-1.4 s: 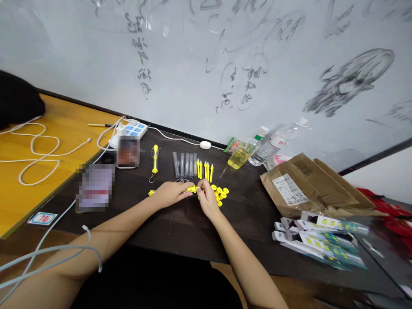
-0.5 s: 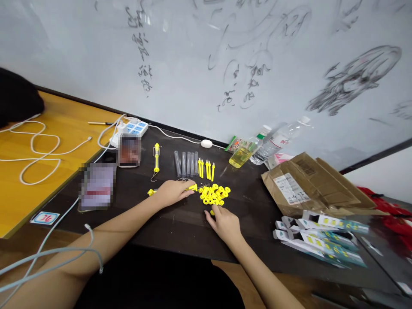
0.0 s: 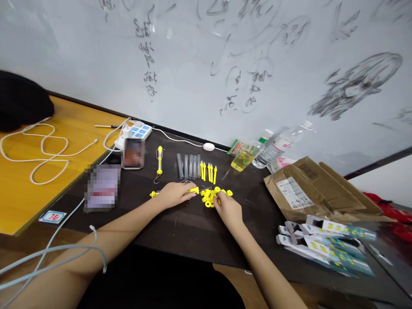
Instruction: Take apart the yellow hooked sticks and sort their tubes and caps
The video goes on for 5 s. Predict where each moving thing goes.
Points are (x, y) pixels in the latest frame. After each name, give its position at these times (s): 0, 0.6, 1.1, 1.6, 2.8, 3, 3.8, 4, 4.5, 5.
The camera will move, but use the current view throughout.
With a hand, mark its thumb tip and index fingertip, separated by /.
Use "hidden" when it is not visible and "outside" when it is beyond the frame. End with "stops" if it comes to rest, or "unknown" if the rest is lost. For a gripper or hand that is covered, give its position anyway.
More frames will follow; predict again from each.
yellow hooked stick with clear tube: (176, 192) (178, 192) (184, 193) (185, 190) (179, 199) (172, 208) (177, 206) (178, 206) (179, 208) (180, 209)
left hand: (195, 195)/(195, 188) (196, 194)/(196, 189) (196, 197)/(198, 191) (194, 189)/(199, 183) (195, 188)/(196, 188) (198, 187)/(195, 194) (197, 181)/(197, 189) stops
right hand: (217, 198)/(219, 202) (208, 182)/(204, 184) (198, 192)/(197, 189) (197, 189)/(205, 188) (196, 191)/(197, 199) (196, 192)/(197, 200) (197, 192)/(198, 198) (197, 194)/(198, 197) (201, 197)/(195, 200) (207, 196)/(201, 202)

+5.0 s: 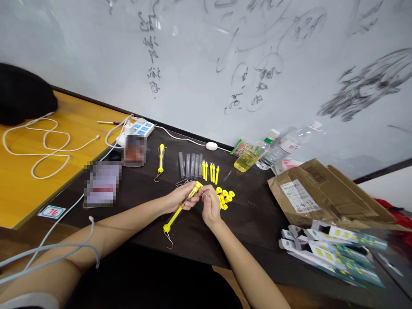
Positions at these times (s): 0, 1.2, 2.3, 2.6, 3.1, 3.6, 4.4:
yellow hooked stick with clear tube: (180, 209) (182, 210) (176, 200) (178, 200) (179, 199) (179, 200) (183, 203)
yellow end cap: (198, 185) (198, 188) (187, 174) (188, 175) (190, 175) (195, 177) (204, 187)
left hand: (197, 181)/(198, 194) (198, 185)/(198, 193) (187, 175)/(189, 177) (188, 178)/(187, 179) (190, 177)/(189, 179) (193, 176)/(197, 179) (200, 188)/(204, 183)
right hand: (208, 196)/(202, 201) (204, 198)/(201, 207) (200, 188)/(199, 190) (199, 186)/(197, 185) (200, 186)/(197, 183) (202, 189)/(199, 181) (203, 188)/(201, 188)

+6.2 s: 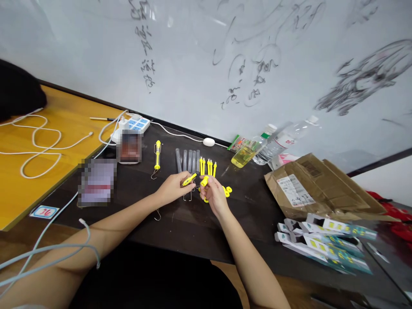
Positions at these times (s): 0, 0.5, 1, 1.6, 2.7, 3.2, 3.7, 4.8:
yellow hooked stick with clear tube: (182, 186) (180, 188) (177, 190) (180, 189) (179, 195) (179, 195) (176, 196) (169, 196)
yellow end cap: (204, 182) (189, 209) (201, 189) (204, 190) (202, 198) (202, 193) stops
left hand: (194, 185)/(188, 186) (188, 187)/(191, 183) (189, 183)/(200, 179) (193, 186)/(197, 188) (195, 198)/(200, 195) (198, 195)/(200, 196) (200, 195)/(198, 196) (183, 201)/(193, 197)
right hand: (208, 178)/(202, 179) (188, 215)/(185, 214) (201, 190)/(202, 188) (205, 188)/(205, 187) (198, 201)/(196, 196) (206, 189)/(204, 191) (203, 191)/(201, 191) (205, 186)/(205, 189)

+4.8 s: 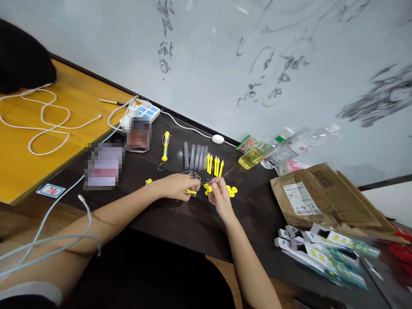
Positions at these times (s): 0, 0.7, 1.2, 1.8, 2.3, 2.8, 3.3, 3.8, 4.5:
yellow hooked stick with clear tube: (176, 189) (162, 186) stops
yellow end cap: (209, 189) (208, 189) (211, 190) (209, 190) (205, 193) (195, 169) stops
left hand: (188, 195)/(198, 192) (204, 190)/(203, 191) (200, 182)/(201, 179) (204, 191)/(205, 190) (207, 193)/(202, 189) (196, 163)/(198, 168) (199, 164)/(197, 170) (199, 166)/(196, 172) (197, 164)/(192, 168)
right hand: (213, 183)/(212, 187) (211, 183)/(211, 187) (206, 189)/(208, 189) (215, 182)/(214, 188) (198, 193)/(203, 191) (209, 182)/(208, 184) (201, 190)/(199, 191) (210, 179)/(211, 178) (205, 177)/(208, 178)

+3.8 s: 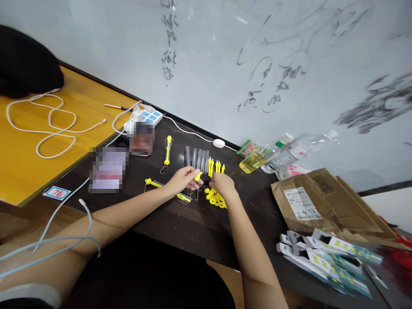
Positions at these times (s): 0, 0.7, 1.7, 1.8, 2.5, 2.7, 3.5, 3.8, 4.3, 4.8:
left hand: (201, 170)/(199, 176) (199, 168)/(194, 172) stops
right hand: (212, 183)/(213, 182) (207, 181)/(210, 182) (200, 184)/(199, 190) (200, 184)/(198, 188) (204, 184)/(204, 190) (201, 184)/(201, 191) (222, 177)/(219, 192) stops

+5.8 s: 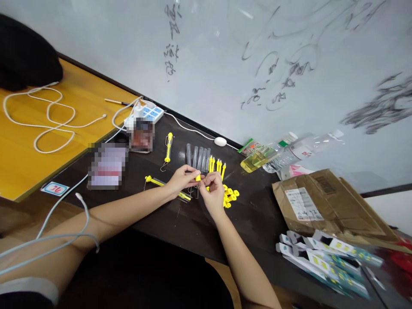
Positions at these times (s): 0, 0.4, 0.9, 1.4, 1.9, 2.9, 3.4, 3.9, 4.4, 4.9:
left hand: (202, 172)/(196, 172) (198, 168)/(195, 171) (199, 166)/(195, 168) (200, 167)/(195, 170) (200, 167)/(197, 170) (201, 170)/(203, 168) (202, 170)/(204, 168) (203, 171)/(202, 166) (204, 173)/(202, 168) (205, 178)/(203, 171)
right hand: (202, 183)/(206, 186) (201, 187)/(203, 193) (209, 182)/(213, 190) (210, 180)/(214, 189) (213, 178)/(217, 187) (212, 181)/(214, 187) (209, 182)/(211, 188) (202, 179)/(204, 178) (202, 180)/(205, 182) (226, 186)/(226, 187)

